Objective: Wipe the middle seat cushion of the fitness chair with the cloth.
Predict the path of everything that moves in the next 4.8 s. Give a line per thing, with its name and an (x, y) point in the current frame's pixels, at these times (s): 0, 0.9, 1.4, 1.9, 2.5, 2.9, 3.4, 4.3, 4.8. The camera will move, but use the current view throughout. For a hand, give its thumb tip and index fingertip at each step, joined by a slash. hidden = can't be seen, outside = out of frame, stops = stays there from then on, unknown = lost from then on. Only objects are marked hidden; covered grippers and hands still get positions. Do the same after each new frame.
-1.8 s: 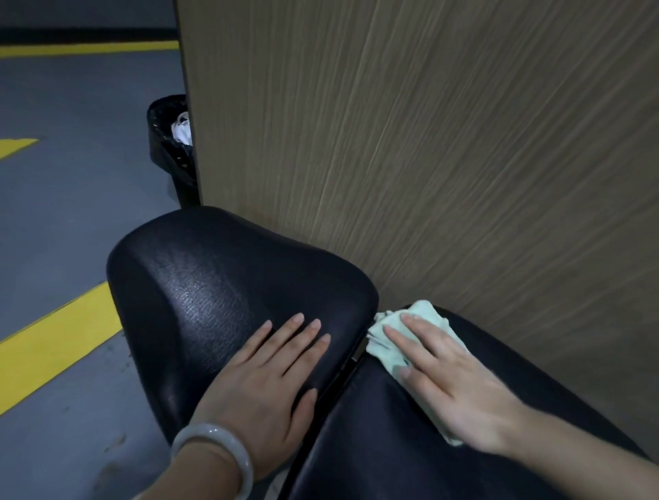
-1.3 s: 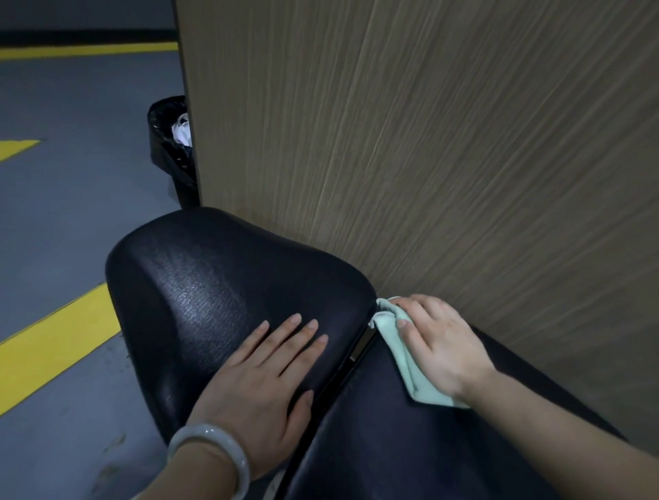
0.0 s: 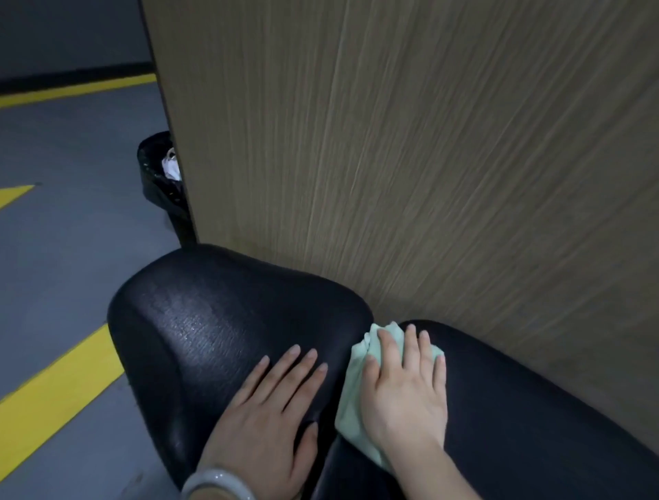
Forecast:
light green cloth: (379, 387) (432, 338) (431, 337) (440, 338) (444, 338) (494, 350) (445, 364) (463, 360) (482, 369)
left hand: (310, 439)/(321, 377) (443, 348)/(453, 315) (438, 367)/(454, 328) (452, 352)/(470, 325) (457, 352)/(471, 327) (501, 384)/(526, 357) (432, 461)/(420, 375) (431, 438)/(393, 381) (433, 436)/(394, 380)
right hand: (379, 346)/(392, 314) (474, 392)/(474, 368) (465, 404)/(481, 370) (471, 405)/(481, 375) (463, 410)/(484, 376) (491, 417)/(516, 362) (440, 337)/(450, 306) (449, 337)/(427, 313) (468, 359)/(443, 329)

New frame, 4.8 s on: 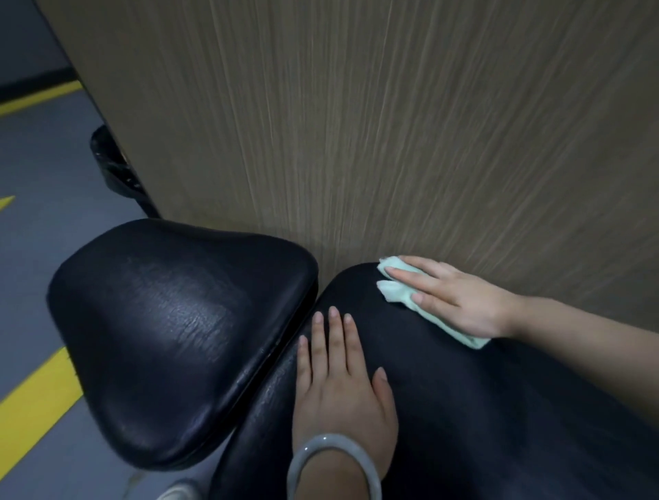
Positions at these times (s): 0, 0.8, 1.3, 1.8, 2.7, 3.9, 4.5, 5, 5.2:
light green cloth: (425, 302) (389, 291) (466, 320) (417, 303) (407, 299) (584, 384) (637, 418) (527, 354) (601, 401)
left hand: (372, 372)/(337, 325) (372, 369)/(340, 325) (369, 368)/(338, 325) (380, 366)/(349, 305) (383, 369)/(352, 307) (486, 419)/(443, 362) (485, 418)/(446, 363) stops
right hand: (411, 294)/(385, 268) (375, 280)/(354, 255) (454, 313)/(426, 278) (405, 290)/(386, 260) (398, 283)/(380, 254) (570, 354)/(551, 316) (615, 379)/(591, 340) (526, 326)/(507, 295) (589, 374)/(570, 330)

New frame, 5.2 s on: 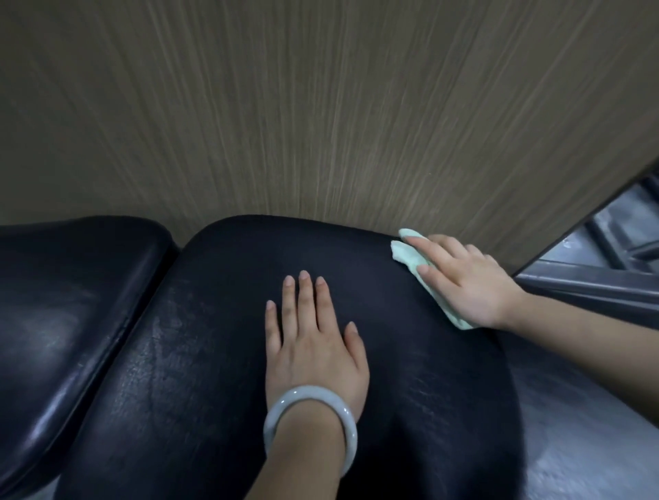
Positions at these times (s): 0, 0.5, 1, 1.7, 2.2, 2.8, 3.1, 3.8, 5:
light green cloth: (430, 279) (358, 253) (370, 256) (365, 254) (411, 273) (431, 280) (397, 260) (410, 263) (421, 272)
left hand: (342, 322)/(309, 286) (342, 324)/(312, 287) (343, 325)/(312, 289) (345, 315)/(316, 266) (354, 325)/(319, 270) (354, 324)/(320, 270) (348, 323)/(316, 281) (340, 321)/(310, 284) (343, 322)/(312, 287)
right hand: (418, 261)/(404, 230) (341, 228)/(332, 212) (349, 227)/(346, 214) (349, 228)/(345, 216) (393, 259)/(382, 230) (423, 266)/(407, 234) (385, 233)/(371, 218) (400, 236)/(382, 221) (413, 249)/(395, 226)

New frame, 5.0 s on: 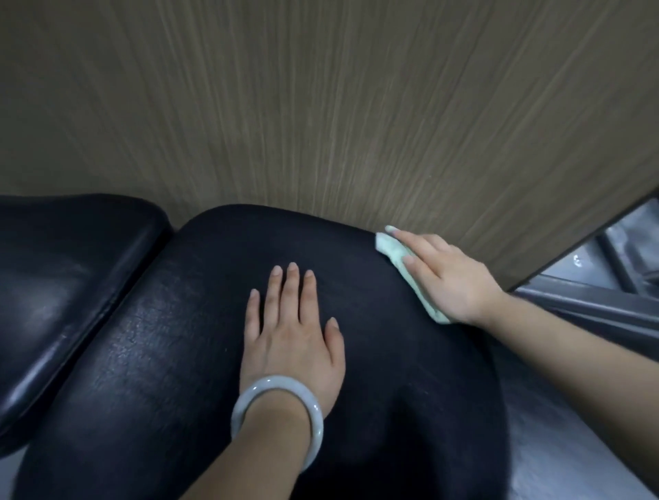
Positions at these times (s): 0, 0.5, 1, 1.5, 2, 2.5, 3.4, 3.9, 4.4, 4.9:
light green cloth: (413, 275) (399, 270) (410, 276) (530, 333) (451, 300) (429, 281) (543, 335) (483, 306) (442, 283) (465, 292)
left hand: (326, 318)/(301, 281) (329, 314)/(303, 268) (327, 318)/(302, 280) (387, 328)/(350, 271) (461, 387)/(428, 330) (459, 387)/(428, 319) (466, 371)/(434, 324) stops
right hand: (406, 252)/(391, 227) (389, 244)/(379, 218) (397, 258)/(385, 227) (532, 320)/(498, 273) (450, 273)/(441, 243) (415, 252)/(406, 228) (530, 322)/(498, 276) (469, 289)/(453, 252) (428, 258)/(418, 230) (445, 263)/(432, 241)

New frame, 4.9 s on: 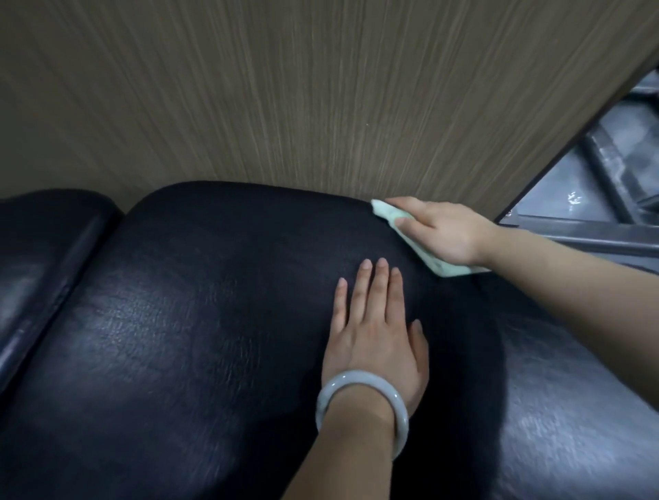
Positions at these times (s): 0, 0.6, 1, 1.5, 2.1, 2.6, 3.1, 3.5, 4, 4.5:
light green cloth: (422, 242) (432, 243) (500, 272) (548, 279) (572, 286) (578, 289) (537, 283) (553, 283) outside outside
left hand: (410, 320)/(386, 275) (410, 319)/(385, 276) (411, 318)/(385, 276) (409, 320)/(384, 276) (410, 321)/(386, 274) (409, 318)/(386, 273) (445, 349)/(414, 312) (521, 418)/(498, 349) (532, 397)/(489, 362) (529, 399)/(486, 358)
right hand: (397, 216)/(387, 195) (405, 218)/(393, 204) (479, 248)/(453, 224) (527, 248)/(503, 233) (564, 255)/(527, 238) (571, 260)/(533, 237) (533, 250)/(516, 229) (550, 245)/(539, 235) outside outside

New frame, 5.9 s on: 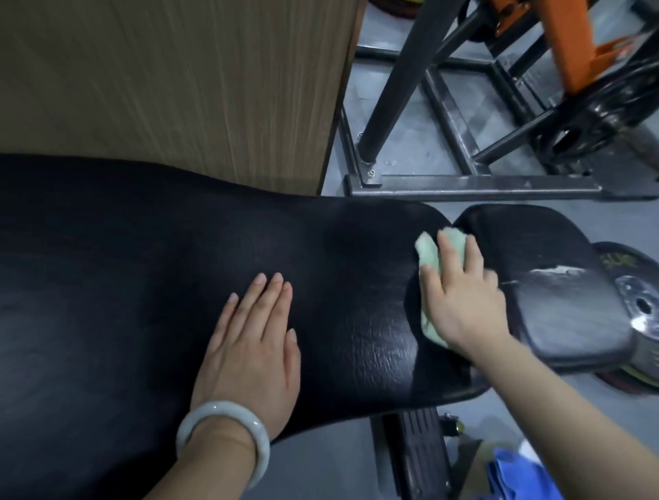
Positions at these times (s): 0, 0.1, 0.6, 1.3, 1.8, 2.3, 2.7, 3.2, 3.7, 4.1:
light green cloth: (441, 282) (431, 252) (444, 288) (441, 268) (439, 273) (444, 279) (447, 301) (455, 335) (455, 340) (452, 317)
right hand: (428, 263)/(445, 228) (425, 230)/(439, 202) (434, 266)/(453, 234) (434, 247)/(449, 218) (428, 252)/(443, 215) (433, 257)/(467, 227) (435, 281)/(457, 248) (438, 317)/(460, 282) (452, 324)/(473, 289) (456, 303)/(484, 277)

